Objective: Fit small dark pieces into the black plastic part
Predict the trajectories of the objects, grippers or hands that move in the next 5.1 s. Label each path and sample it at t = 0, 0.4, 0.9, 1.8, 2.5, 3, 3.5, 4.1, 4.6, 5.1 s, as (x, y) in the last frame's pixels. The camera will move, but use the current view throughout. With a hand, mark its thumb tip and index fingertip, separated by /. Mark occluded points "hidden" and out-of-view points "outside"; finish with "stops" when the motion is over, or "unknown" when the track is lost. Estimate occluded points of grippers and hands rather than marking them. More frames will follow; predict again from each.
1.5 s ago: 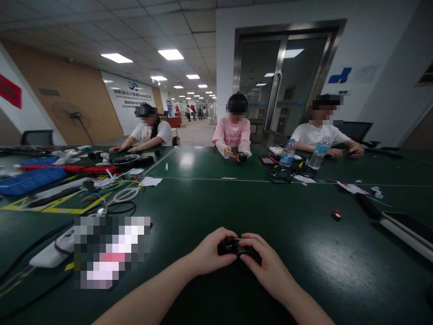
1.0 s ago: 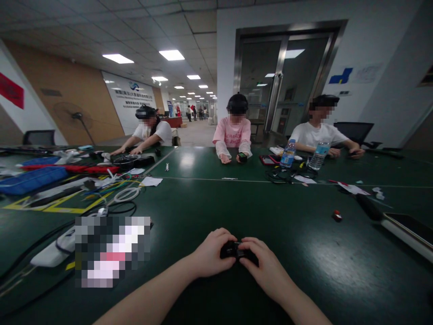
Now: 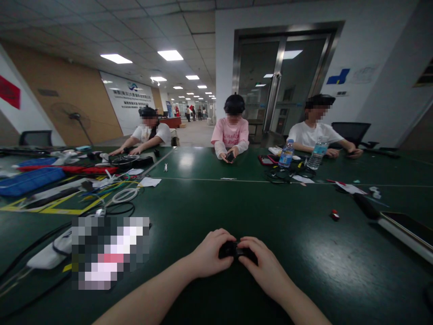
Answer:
small dark piece: (241, 251) (249, 238) (267, 225) (274, 227) (248, 237) (240, 249) stops
right hand: (242, 258)/(236, 249) (249, 242)/(246, 233) (270, 227)/(267, 219) (276, 225)/(271, 222) (250, 240)/(249, 232) (243, 254)/(235, 248) (242, 256)/(234, 248) (247, 256)/(239, 239) stops

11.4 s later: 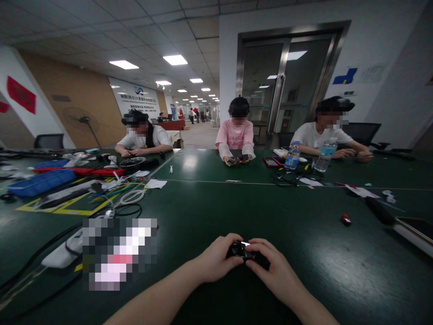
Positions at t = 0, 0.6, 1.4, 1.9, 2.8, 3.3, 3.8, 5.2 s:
small dark piece: (248, 252) (247, 255) (251, 248) (270, 231) (283, 229) (283, 229) (282, 229) (259, 242)
right hand: (250, 261)/(244, 251) (250, 264)/(245, 256) (254, 252)/(250, 246) (274, 234)/(269, 226) (287, 229)/(282, 225) (286, 230)/(281, 225) (286, 230)/(281, 225) (260, 245)/(259, 235)

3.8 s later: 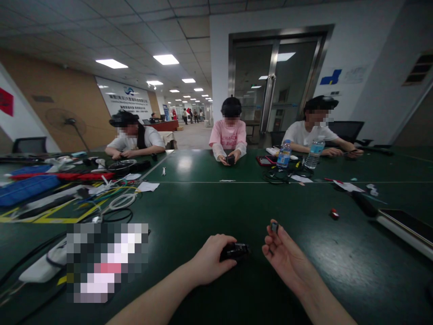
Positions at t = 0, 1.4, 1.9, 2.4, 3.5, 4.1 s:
small dark piece: (274, 227) (252, 241) (241, 254) stops
right hand: (277, 227)/(273, 223) (253, 244)/(252, 234) (242, 263)/(237, 255) (245, 258)/(239, 248) (243, 258)/(240, 244) (244, 258)/(238, 254)

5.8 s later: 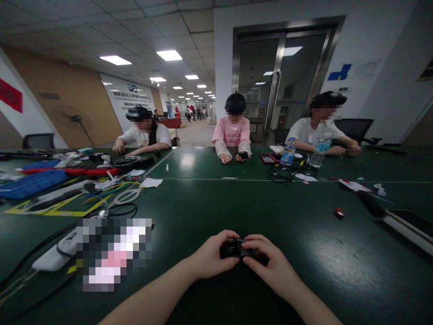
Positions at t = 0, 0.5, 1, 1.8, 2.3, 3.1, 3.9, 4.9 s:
small dark piece: (244, 251) (245, 250) (245, 250) (245, 253) (245, 253) (245, 253) (248, 245) (281, 223)
right hand: (246, 258)/(241, 248) (247, 258)/(240, 247) (246, 258)/(240, 247) (247, 260)/(241, 253) (248, 260)/(241, 253) (247, 260)/(241, 253) (252, 248)/(247, 240) (284, 224)/(280, 217)

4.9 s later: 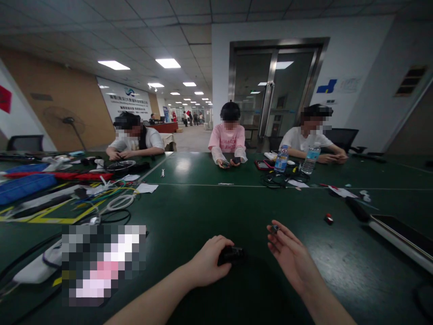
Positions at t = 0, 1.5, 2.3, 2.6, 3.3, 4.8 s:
small dark piece: (274, 228) (268, 231) (252, 242) (241, 252) stops
right hand: (277, 229)/(274, 223) (272, 231)/(268, 228) (253, 245)/(252, 235) (242, 259)/(240, 248) (244, 260)/(238, 253) (243, 261)/(237, 250)

